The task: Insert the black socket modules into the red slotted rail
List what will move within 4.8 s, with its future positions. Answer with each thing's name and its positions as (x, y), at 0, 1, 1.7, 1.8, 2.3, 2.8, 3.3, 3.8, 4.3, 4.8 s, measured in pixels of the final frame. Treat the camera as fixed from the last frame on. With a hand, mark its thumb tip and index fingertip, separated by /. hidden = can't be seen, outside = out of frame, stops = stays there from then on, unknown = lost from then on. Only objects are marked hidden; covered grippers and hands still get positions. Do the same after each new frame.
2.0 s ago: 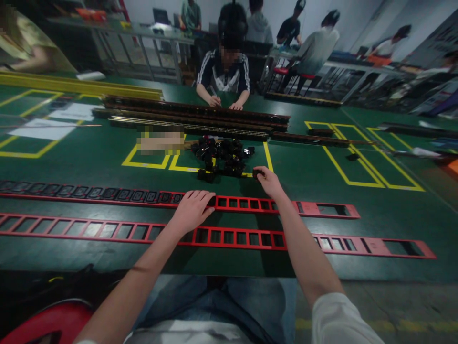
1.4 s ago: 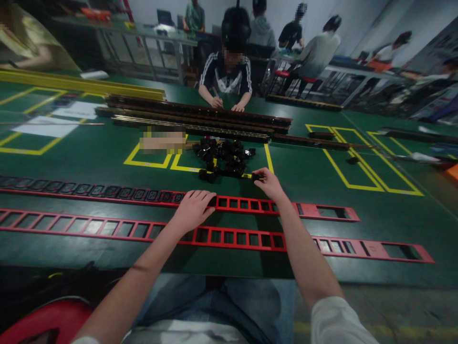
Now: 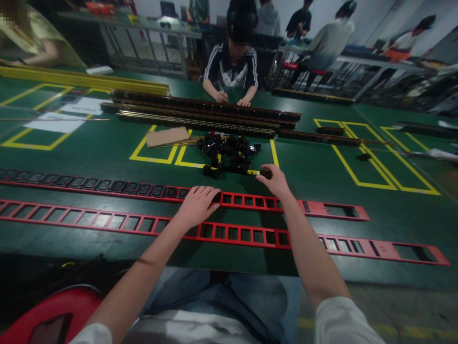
black socket module: (266, 173) (276, 173) (270, 170) (270, 170) (264, 170) (248, 185) (241, 191) (233, 196) stops
right hand: (256, 176)/(260, 170) (288, 158)/(270, 165) (269, 166)/(269, 165) (269, 166)/(269, 165) (268, 168)/(263, 162) (241, 191)/(242, 175) (233, 197)/(234, 184) (231, 203)/(226, 191) stops

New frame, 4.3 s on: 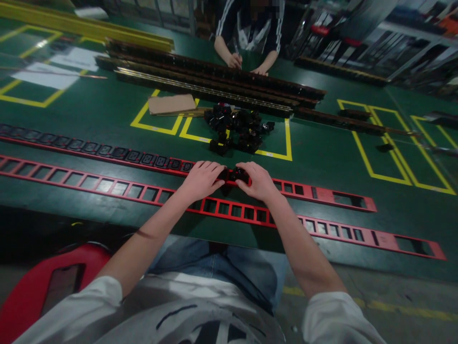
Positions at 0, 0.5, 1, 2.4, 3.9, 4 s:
right hand: (237, 181)/(233, 167) (237, 180)/(233, 166) (237, 180)/(234, 166) (240, 181)/(244, 172) (235, 179)/(231, 173) (236, 177)/(232, 173)

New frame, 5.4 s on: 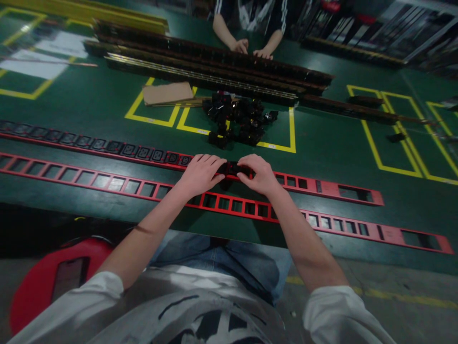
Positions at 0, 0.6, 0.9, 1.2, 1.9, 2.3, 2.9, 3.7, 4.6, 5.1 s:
black socket module: (233, 169) (233, 170) (232, 169) (233, 168) hidden hidden hidden (205, 164) stops
black socket module: (220, 141) (220, 141) (220, 141) (220, 141) (220, 141) (220, 141) (220, 141) (230, 144) (225, 151) (227, 151)
red slotted rail partly filled with black modules: (182, 161) (182, 161) (182, 161) (182, 161) (182, 161) (173, 160) (153, 157) stops
left hand: (223, 174)/(226, 162) (223, 175)/(226, 162) (223, 175)/(226, 162) (224, 174)/(227, 163) (240, 175)/(239, 168) (230, 172)/(231, 165) (208, 168)/(211, 161) (209, 170)/(211, 161) (209, 170)/(210, 161) (210, 172)/(207, 160)
right hand: (239, 174)/(237, 168) (238, 175)/(236, 171) (237, 175)/(236, 173) (237, 174)/(237, 173) (264, 186)/(264, 169) (262, 184)/(261, 170) (239, 179)/(241, 167) (228, 152)/(230, 140) (223, 159)/(222, 146) (222, 158)/(220, 145)

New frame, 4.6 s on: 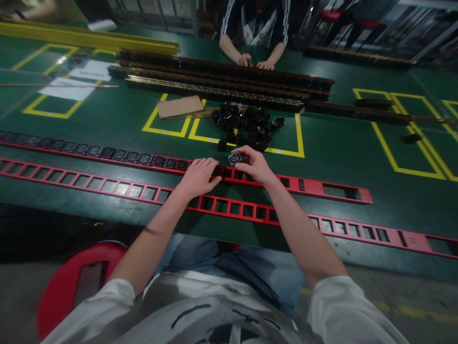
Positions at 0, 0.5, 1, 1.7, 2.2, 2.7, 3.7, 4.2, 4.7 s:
black socket module: (235, 159) (236, 158) (237, 157) (239, 156) (238, 159) (236, 163) (229, 174) stops
right hand: (233, 166)/(231, 154) (232, 165)/(230, 153) (236, 161)/(230, 151) (235, 165)/(233, 149) (231, 168)/(230, 154) (233, 167)/(228, 159) (227, 179)/(222, 173) stops

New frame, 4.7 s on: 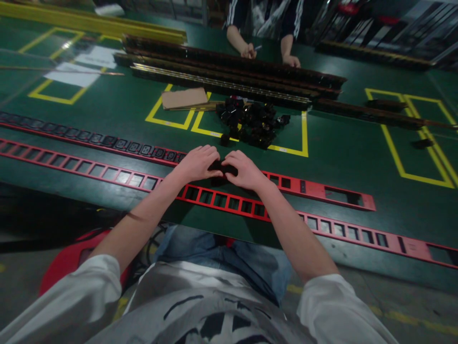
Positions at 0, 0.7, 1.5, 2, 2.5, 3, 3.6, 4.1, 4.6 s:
black socket module: (224, 140) (224, 140) (224, 140) (224, 140) (224, 140) (224, 140) (224, 140) (223, 142) (255, 159)
left hand: (223, 173)/(217, 163) (218, 172)/(217, 163) (220, 171)/(216, 163) (220, 170)/(216, 163) (221, 173)/(216, 163) (223, 173)/(223, 162) (225, 172)/(228, 165) (227, 171)/(234, 170) (229, 172)/(234, 169)
right hand: (227, 173)/(221, 169) (226, 174)/(226, 165) (225, 174)/(228, 166) (227, 174)/(229, 167) (227, 173)/(228, 168) (228, 173)/(229, 167) (231, 164)/(229, 162) (224, 147)/(219, 141) (245, 160)/(248, 151)

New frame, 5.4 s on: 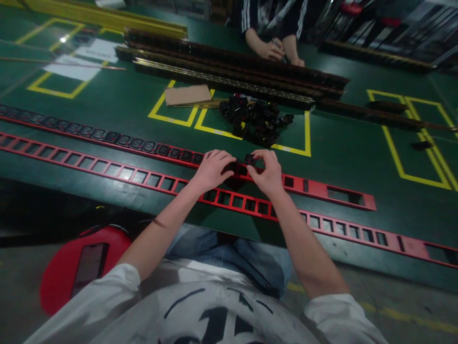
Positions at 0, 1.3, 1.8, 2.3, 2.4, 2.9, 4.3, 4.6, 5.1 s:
black socket module: (252, 160) (252, 168) (249, 171) stops
right hand: (251, 167)/(252, 160) (242, 170)/(247, 164) (243, 175)/(245, 169) (243, 175)/(243, 170) (243, 174)/(241, 168) (241, 174)/(235, 162) (240, 175)/(240, 167) stops

